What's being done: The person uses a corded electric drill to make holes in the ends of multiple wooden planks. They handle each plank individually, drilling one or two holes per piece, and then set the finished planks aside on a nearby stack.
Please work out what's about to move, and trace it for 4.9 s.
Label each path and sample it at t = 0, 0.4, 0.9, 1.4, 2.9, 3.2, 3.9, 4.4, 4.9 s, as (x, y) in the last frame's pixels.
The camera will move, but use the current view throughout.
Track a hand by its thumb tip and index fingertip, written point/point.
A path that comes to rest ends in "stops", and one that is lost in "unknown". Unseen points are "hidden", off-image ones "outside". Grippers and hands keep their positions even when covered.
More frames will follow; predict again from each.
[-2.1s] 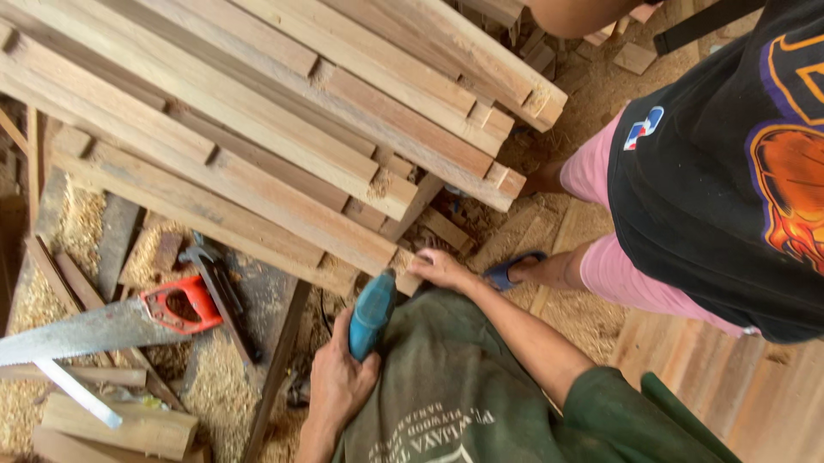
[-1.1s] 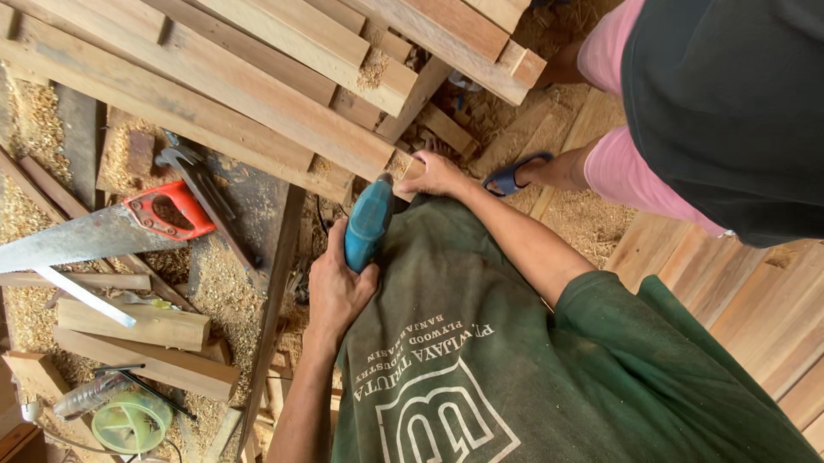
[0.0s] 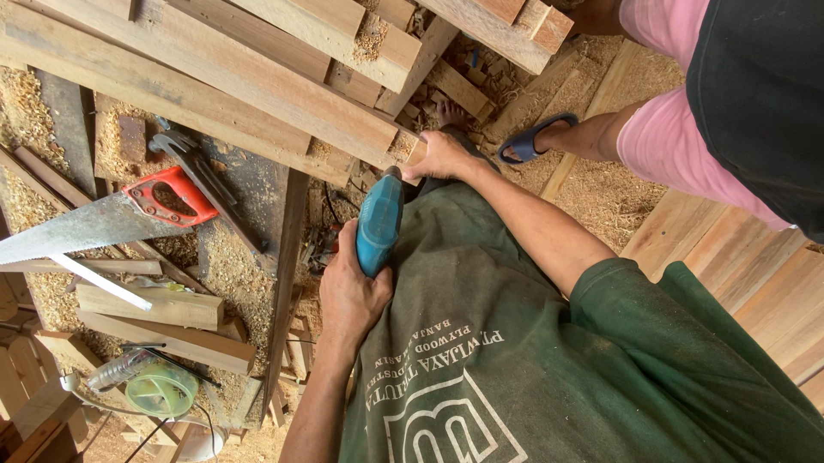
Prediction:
blue electric drill: (379, 223) (384, 219) (386, 212) (385, 211) (386, 213) (346, 242) (293, 266) (277, 249) (333, 202)
pale pinkish notched plank: (193, 51) (198, 53) (192, 52) (192, 51) (145, 24) (132, 20) (164, 26) outside outside
left hand: (379, 267)/(354, 219) (384, 263)/(361, 216) (389, 255)/(364, 208) (388, 252)/(364, 206) (391, 261)/(362, 210) (353, 289)/(316, 237) (312, 309)/(266, 267) (292, 293)/(246, 247) (334, 257)/(299, 195)
right hand: (398, 179)/(419, 127) (400, 180)/(420, 128) (405, 179)/(417, 145) (402, 179)/(420, 125) (400, 174)/(418, 122) (392, 168)/(417, 122) (358, 113)/(379, 89) (494, 15)/(504, 22) outside

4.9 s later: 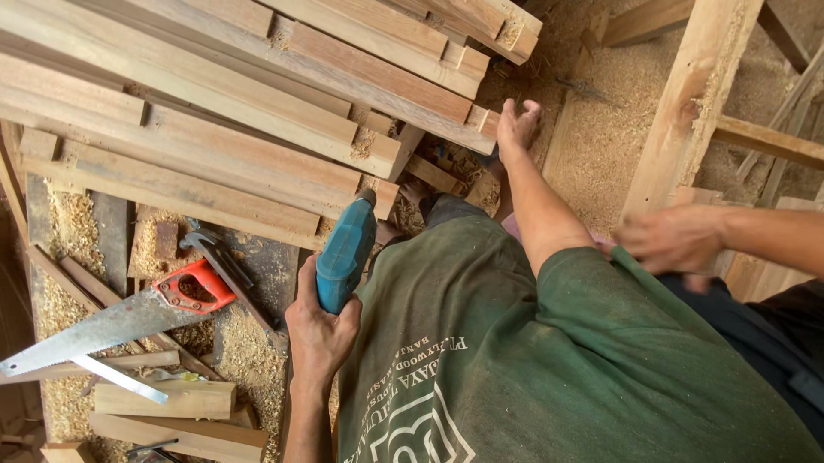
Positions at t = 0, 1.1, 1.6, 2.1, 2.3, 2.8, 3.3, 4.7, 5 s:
blue electric drill: (345, 253) (480, 123) (483, 123) (496, 109) (503, 102) (507, 102) (510, 85) stops
reddish-brown notched plank: (290, 49) (327, 34) (337, 42) (329, 44) (324, 44) (338, 41) (293, 23) (293, 3) outside
left hand: (348, 295)/(321, 251) (466, 154)/(461, 107) (465, 147)/(467, 111) (469, 128)/(476, 101) (477, 121)/(482, 90) (483, 122)/(490, 87) (510, 111)/(487, 78) (510, 104)/(490, 77) (515, 102)/(489, 79)
right hand: (508, 84)/(527, 89) (498, 101)/(489, 121) (501, 107)/(489, 124) (496, 102)/(481, 116) (491, 99)/(474, 111) (499, 95)/(494, 86) (471, 100)/(474, 101) (502, 79)/(498, 98) (505, 79)/(496, 90)

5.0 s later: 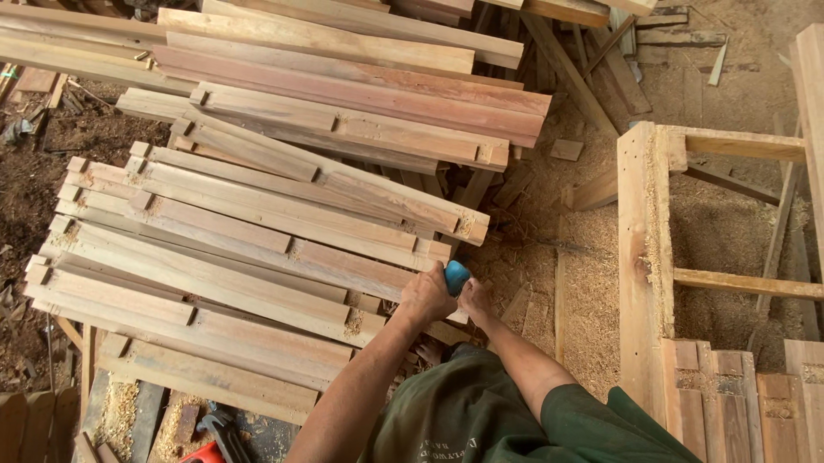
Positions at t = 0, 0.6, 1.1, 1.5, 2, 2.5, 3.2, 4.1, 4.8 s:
reddish-brown notched plank: (287, 252) (290, 253) (291, 253) (293, 253) (294, 253) (293, 253) (295, 254) (306, 260) (314, 260)
left hand: (459, 292)/(439, 275) (454, 294)/(438, 276) (451, 298)/(440, 277) (462, 290)/(440, 278) (456, 293)/(440, 274) (442, 299)/(440, 274) (450, 303)/(438, 278) stops
right hand: (461, 268)/(459, 274) (455, 267)/(454, 273) (464, 263)/(464, 266) (461, 267)/(462, 270) (463, 267)/(462, 272) (468, 265)/(469, 264) (465, 269)/(466, 270) (472, 272)/(480, 273) (467, 277)/(469, 299)

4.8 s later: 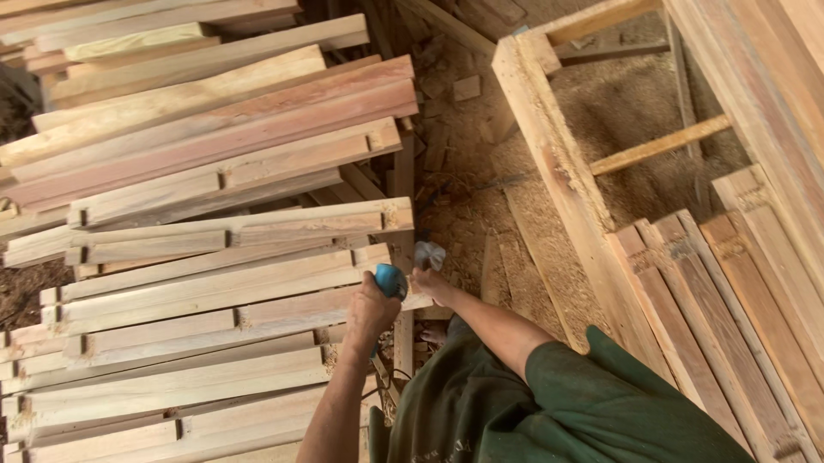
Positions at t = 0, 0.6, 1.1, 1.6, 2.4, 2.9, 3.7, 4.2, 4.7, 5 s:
blue electric drill: (390, 280) (387, 278) (384, 282) (390, 283) (390, 282) (387, 279) (319, 403) outside (358, 413) (380, 346)
reddish-brown notched plank: (237, 325) (226, 324) (240, 328) (245, 326) (224, 326) (229, 325) (228, 338) (215, 364) (214, 341) (238, 313)
left hand: (392, 300)/(375, 282) (388, 300)/(371, 278) (384, 302)/(370, 278) (384, 305)/(374, 280) (393, 298)/(376, 280) (389, 300)/(373, 280) (319, 449)/(304, 414) outside (369, 452)/(339, 421) (395, 375)/(364, 356)
right hand: (395, 264)/(409, 282) (386, 264)/(396, 282) (385, 271)/(405, 292) (391, 266)/(402, 285) (383, 267)/(405, 285) (386, 270)/(399, 288) (402, 277)/(418, 265) (431, 303)/(439, 303) (396, 306)/(402, 265) (396, 310)/(392, 275)

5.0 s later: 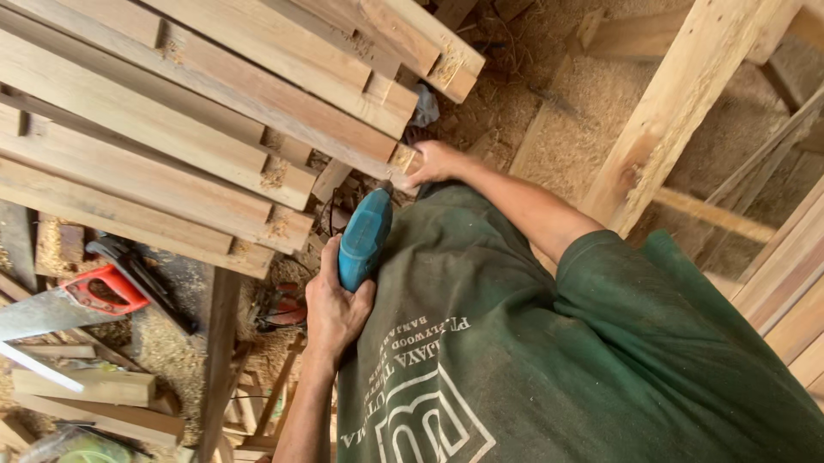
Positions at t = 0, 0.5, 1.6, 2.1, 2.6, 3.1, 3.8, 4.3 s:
blue electric drill: (364, 239) (383, 228) (388, 226) (390, 222) (391, 217) (396, 221) (390, 213) (395, 211)
reddish-brown notched plank: (193, 67) (240, 82) (246, 92) (244, 93) (242, 93) (161, 35) (158, 37) (161, 48)
left hand: (365, 282)/(340, 236) (386, 270)/(359, 226) (387, 264)/(367, 227) (392, 260)/(369, 224) (391, 255)/(369, 217) (404, 260)/(371, 212) (388, 246)/(368, 209) (404, 253)/(372, 210)
right hand: (392, 191)/(407, 138) (395, 190)/(402, 168) (399, 191)/(404, 167) (399, 192)/(404, 169) (397, 193)/(404, 161) (404, 190)/(403, 172) (406, 195)/(407, 174) (398, 187)/(397, 170)

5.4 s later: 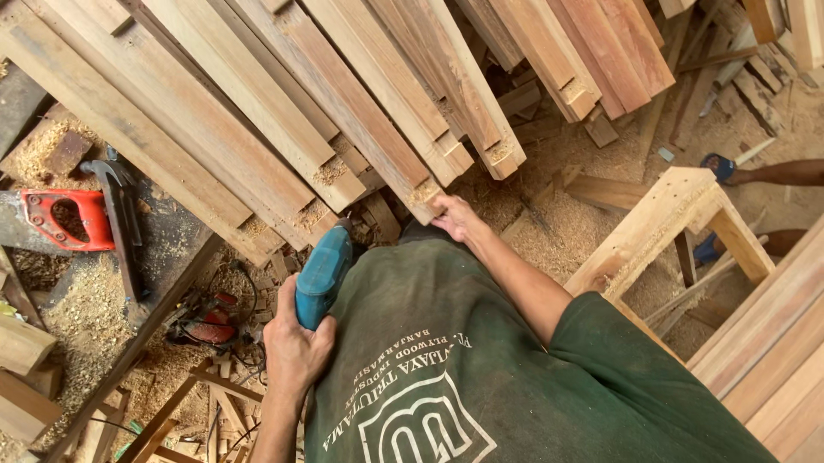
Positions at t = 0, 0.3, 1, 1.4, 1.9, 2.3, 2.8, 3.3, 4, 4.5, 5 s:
blue electric drill: (323, 274) (301, 283) (278, 275) (300, 254) (355, 223) (364, 214) (377, 213) (385, 203) (392, 216) (402, 219) (400, 222)
reddish-brown notched plank: (315, 71) (325, 68) outside stops
cream notched plank: (380, 71) (380, 71) (340, 20) (327, 3) outside outside outside outside outside outside outside
left hand: (324, 318)/(299, 273) (297, 328)/(274, 281) (275, 322)/(252, 274) (299, 299)/(275, 252) (353, 261)/(320, 216) (367, 247)/(343, 204) (375, 238)/(348, 200) (382, 231)/(353, 193) (400, 246)/(371, 208) (408, 250)/(384, 212) (397, 257)/(382, 216)
right hand: (426, 194)/(424, 187) (416, 182)/(429, 177) (458, 144)/(475, 145) (458, 133)/(455, 146) (420, 168)/(433, 155) (416, 173)/(438, 155) (431, 164)/(433, 172) (441, 151)/(434, 157) (424, 195)/(439, 161) (433, 195)/(441, 167) (426, 195)/(440, 160)

